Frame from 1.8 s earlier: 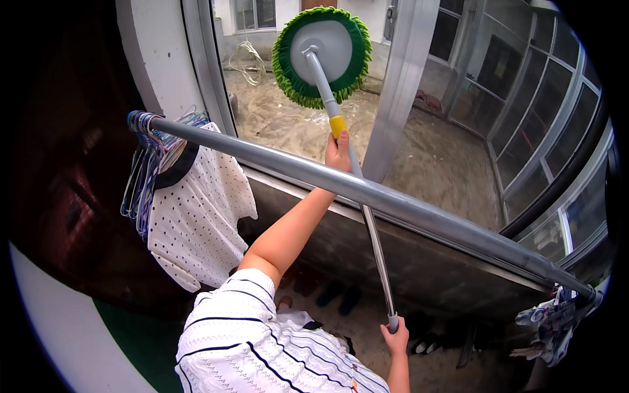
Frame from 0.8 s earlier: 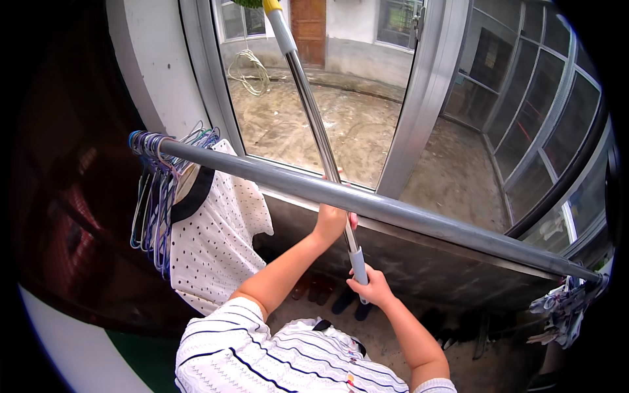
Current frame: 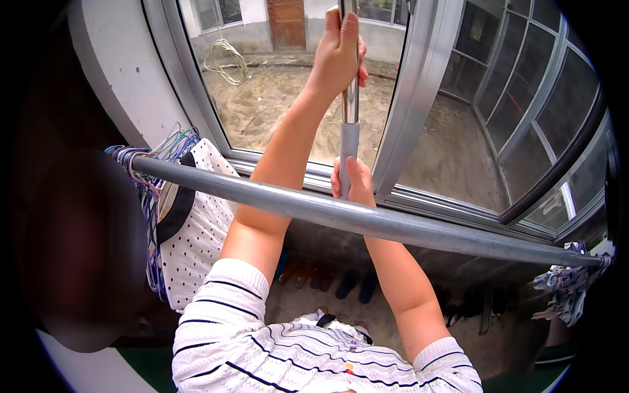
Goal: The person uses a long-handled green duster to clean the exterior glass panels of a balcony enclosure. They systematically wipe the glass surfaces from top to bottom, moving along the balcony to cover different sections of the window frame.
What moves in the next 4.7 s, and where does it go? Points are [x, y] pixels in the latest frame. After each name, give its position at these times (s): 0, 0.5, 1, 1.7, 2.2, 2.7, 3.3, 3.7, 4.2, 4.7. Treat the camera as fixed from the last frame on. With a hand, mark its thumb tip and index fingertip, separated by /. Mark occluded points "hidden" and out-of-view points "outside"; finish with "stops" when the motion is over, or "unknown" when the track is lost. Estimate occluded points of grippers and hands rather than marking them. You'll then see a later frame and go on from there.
long-handled green duster: [349, 8] [371, 64] [274, 93] [349, 38] [427, 120] [416, 196] [340, 108] [388, 215] [445, 280] [444, 219]
left hand: [355, 17]/[360, 18] [377, 179]/[376, 173] [321, 190]/[329, 180] [360, 59]/[366, 59] [438, 195]/[437, 185] [439, 241]/[438, 235] [354, 160]/[363, 170] [394, 240]/[401, 246] [452, 308]/[456, 313] [438, 250]/[439, 259]
right hand: [348, 159]/[339, 174] [370, 252]/[358, 259] [353, 261]/[353, 272] [367, 191]/[353, 209] [421, 277]/[409, 288] [427, 319]/[427, 321] [395, 273]/[395, 276] [438, 317]/[439, 317] [470, 361]/[473, 359] [445, 333]/[445, 330]

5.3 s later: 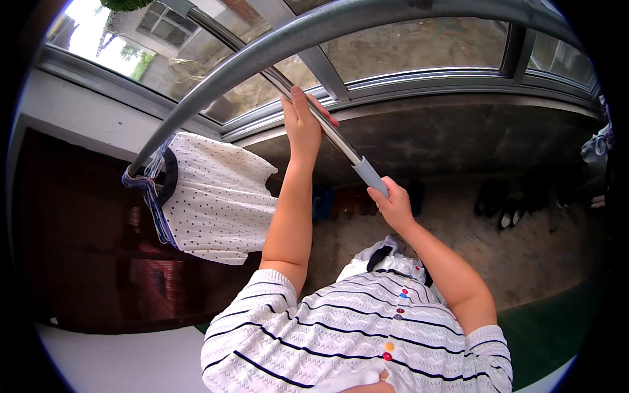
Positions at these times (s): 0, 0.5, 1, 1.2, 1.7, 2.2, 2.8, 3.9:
long-handled green duster: [226, 37] [317, 81] [345, 108] [361, 139] [292, 153] [281, 157] [179, 95] [304, 157]
left hand: [295, 88]/[311, 102] [385, 131]/[397, 141] [416, 174]/[425, 180] [418, 194]/[430, 203] [335, 175]/[352, 183] [322, 168]/[320, 170] [233, 107]/[230, 110] [356, 179]/[350, 181]
right hand: [370, 190]/[376, 191] [450, 228]/[456, 225] [464, 258]/[471, 256] [468, 273]/[477, 269] [411, 237]/[424, 232] [398, 244]/[407, 234] [336, 214]/[340, 201] [426, 256]/[433, 248]

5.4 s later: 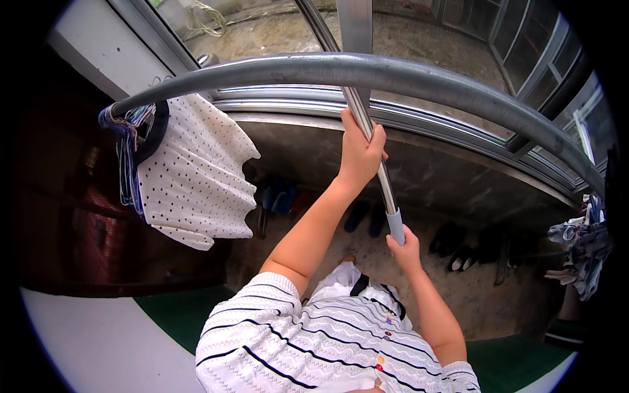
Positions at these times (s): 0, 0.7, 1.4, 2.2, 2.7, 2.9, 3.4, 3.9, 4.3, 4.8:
long-handled green duster: [319, 28] [299, 144] [340, 105] [373, 176] [283, 142] [274, 139] [219, 48] [283, 22] [319, 6] [287, 7]
left hand: [381, 126]/[366, 119] [337, 172]/[333, 174] [396, 172]/[384, 172] [414, 222]/[406, 220] [328, 171]/[324, 173] [316, 167]/[312, 170] [277, 85]/[274, 87] [320, 58]/[305, 56] [346, 45]/[328, 39] outside
right hand: [387, 236]/[392, 238] [397, 262]/[404, 255] [415, 277]/[421, 271] [441, 312]/[449, 307] [386, 263]/[395, 256] [374, 257]/[384, 251] [344, 205]/[352, 199] [356, 189]/[362, 186] [353, 181]/[360, 186] [319, 91]/[328, 91]

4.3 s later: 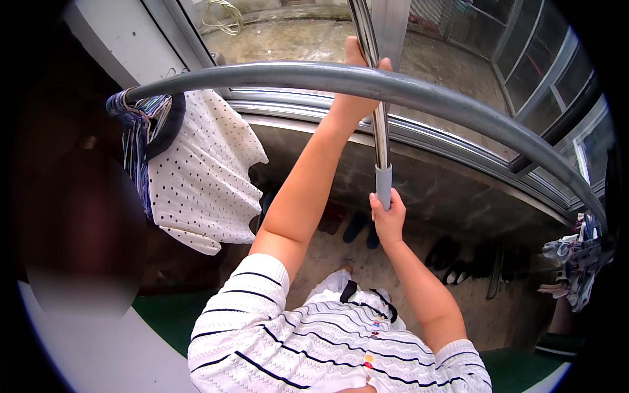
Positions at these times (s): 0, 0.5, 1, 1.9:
long-handled green duster: [362, 20] [332, 16] outside hidden
left hand: [386, 63]/[370, 55] outside outside outside
right hand: [372, 195]/[377, 200] [352, 104]/[359, 104] [362, 36]/[372, 42] [336, 72]/[343, 81]

